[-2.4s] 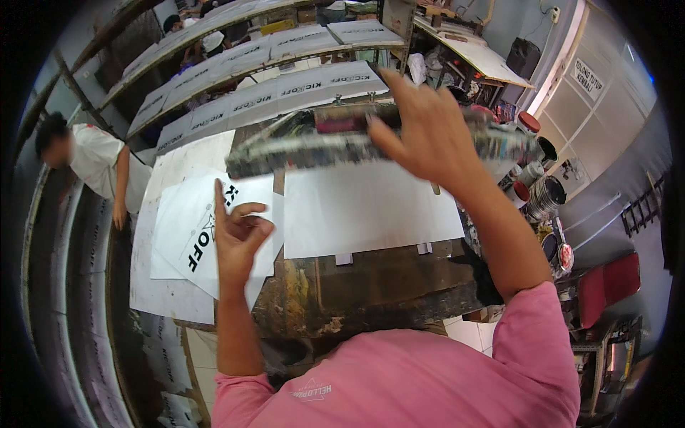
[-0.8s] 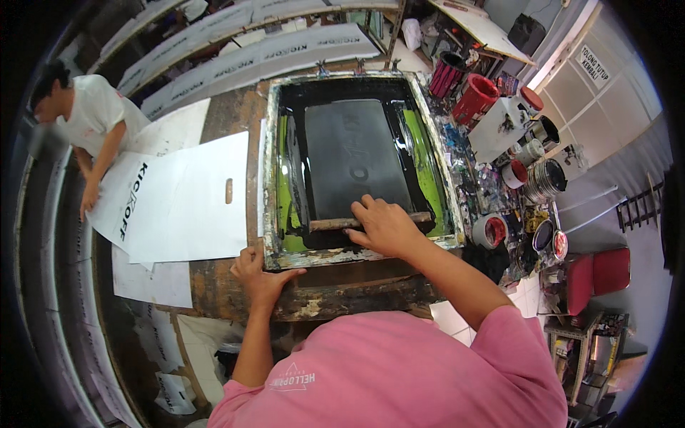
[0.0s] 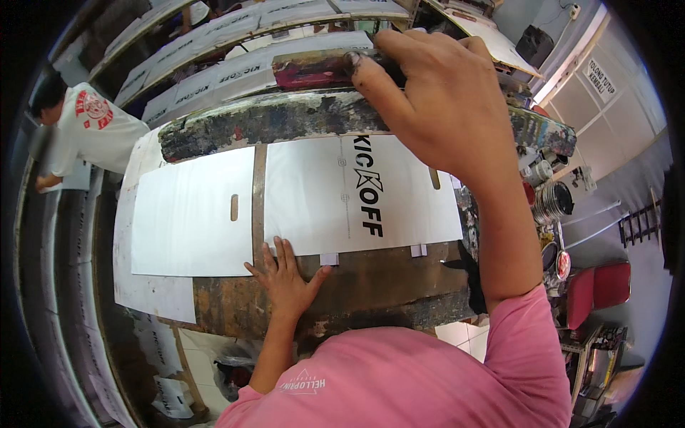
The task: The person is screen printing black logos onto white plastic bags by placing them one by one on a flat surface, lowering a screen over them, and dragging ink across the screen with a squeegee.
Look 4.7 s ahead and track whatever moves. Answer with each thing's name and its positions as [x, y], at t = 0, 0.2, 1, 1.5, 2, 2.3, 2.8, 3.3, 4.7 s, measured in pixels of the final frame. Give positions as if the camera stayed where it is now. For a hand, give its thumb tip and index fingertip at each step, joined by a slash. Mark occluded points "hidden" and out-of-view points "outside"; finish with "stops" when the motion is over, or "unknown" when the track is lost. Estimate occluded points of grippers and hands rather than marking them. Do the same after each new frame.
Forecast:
ink-stained screen printing frame: [359, 116] [362, 105] [361, 117] [359, 123] [365, 182] [364, 184] [362, 187] [359, 185] [352, 112]
wooden squeegee: [359, 68] [358, 59] [363, 76] [375, 85] [387, 240] [380, 267] [355, 147] [349, 115] [363, 66]
white plastic bag: [362, 195] [362, 195] [298, 201] [205, 231] [162, 253] [162, 253] [162, 253] [162, 253] hidden
left hand: [325, 270]/[284, 242] [330, 266]/[284, 239] [203, 237]/[195, 225] [171, 230]/[149, 217] [304, 279]/[268, 235] [311, 295]/[273, 263] [314, 307]/[274, 278] [315, 306]/[264, 271] [339, 275]/[293, 242]
right hand: [362, 70]/[392, 61] [357, 60]/[389, 47] [355, 78]/[391, 72] [359, 89]/[392, 52] [370, 256]/[373, 216] [365, 285]/[365, 260] [339, 158]/[342, 143] [330, 122]/[340, 114] [365, 72]/[393, 62]

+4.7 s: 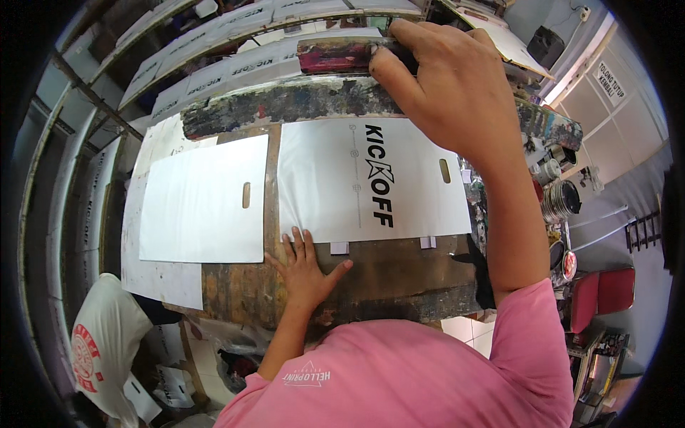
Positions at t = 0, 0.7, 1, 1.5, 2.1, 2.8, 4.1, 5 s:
ink-stained screen printing frame: [369, 98] [374, 61] [362, 67] [367, 79] [392, 78] [385, 76] [386, 84] [384, 90]
wooden squeegee: [380, 56] [371, 24] [375, 28] [377, 37] [376, 40] [372, 36] [325, 37] hidden
white plastic bag: [371, 180] [343, 174] [301, 195] [306, 203] [304, 200] [284, 202] [146, 339] [146, 339]
white plastic bag: [203, 203] [203, 203] [203, 203] [203, 203] [203, 203] [203, 203] [278, 202] [376, 177]
left hand: [348, 265]/[304, 231] [240, 202]/[228, 189] [219, 224]/[205, 216] [222, 223]/[212, 223] [201, 217]/[195, 219] [168, 185]/[175, 190] [318, 211]/[317, 192] [432, 266]/[414, 210]
right hand: [382, 61]/[408, 54] outside/[404, 42] [380, 28]/[402, 19] [382, 37]/[402, 28] [377, 32]/[404, 36] [372, 28]/[402, 28] [379, 25]/[407, 58] [376, 5]/[420, 51]

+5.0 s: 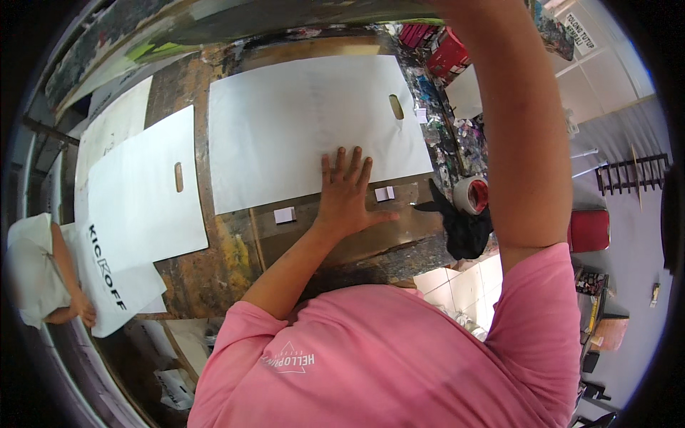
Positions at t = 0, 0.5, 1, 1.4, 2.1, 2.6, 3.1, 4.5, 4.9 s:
ink-stained screen printing frame: [289, 15] [274, 31] [312, 125] [320, 135] [319, 138] [325, 132] [314, 83] [266, 21] [292, 13]
wooden squeegee: hidden hidden [337, 155] [345, 219] [304, 57] [354, 200] [299, 28] outside outside
white plastic bag: [316, 128] [313, 134] hidden hidden hidden hidden [315, 172] [124, 247] [72, 314]
left hand: [394, 219]/[365, 159] [391, 220]/[370, 169] [225, 230]/[185, 189] [271, 260]/[230, 232] [273, 274]/[229, 244] [262, 252]/[208, 221] [273, 212]/[217, 183] [105, 267]/[88, 267] [195, 172]/[188, 167]
right hand: outside outside [319, 178]/[325, 140] [329, 238]/[322, 211] [280, 67]/[288, 56] [329, 213]/[335, 192] [294, 30]/[339, 12] outside outside

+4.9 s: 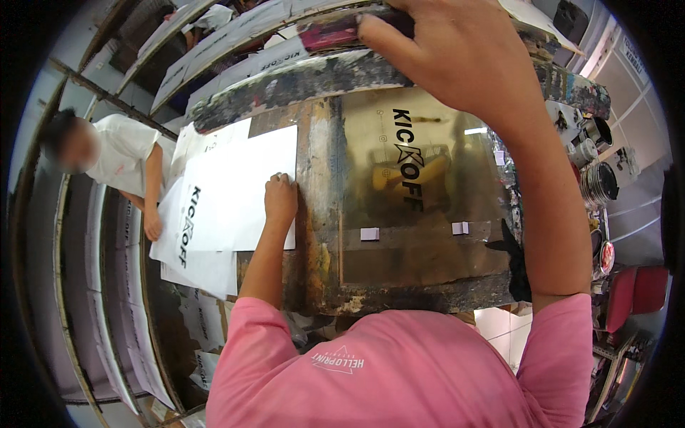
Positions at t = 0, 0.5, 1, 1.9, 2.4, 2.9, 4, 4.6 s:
ink-stained screen printing frame: [385, 71] [404, 59] [391, 56] [365, 46] [367, 37] [361, 43] [363, 84] [387, 58]
wooden squeegee: [364, 30] [365, 25] [371, 19] [352, 11] [337, 7] [337, 7] hidden [343, 8]
white plastic bag: [244, 190] [235, 193] [259, 183] [402, 164] [410, 166] [408, 169] [399, 165] [398, 166]
left hand: [293, 183]/[286, 178] [293, 177]/[271, 166] [324, 153]/[308, 143] [484, 142]/[480, 125] [435, 122]/[412, 85] [438, 130]/[415, 92] [318, 159]/[302, 163] [311, 155]/[298, 155]
right hand: [371, 14]/[416, 41] [380, 2]/[426, 37] [360, 12]/[395, 5] outside/[444, 28] outside/[437, 35] outside/[429, 36] outside/[424, 30] [383, 2]/[422, 24]

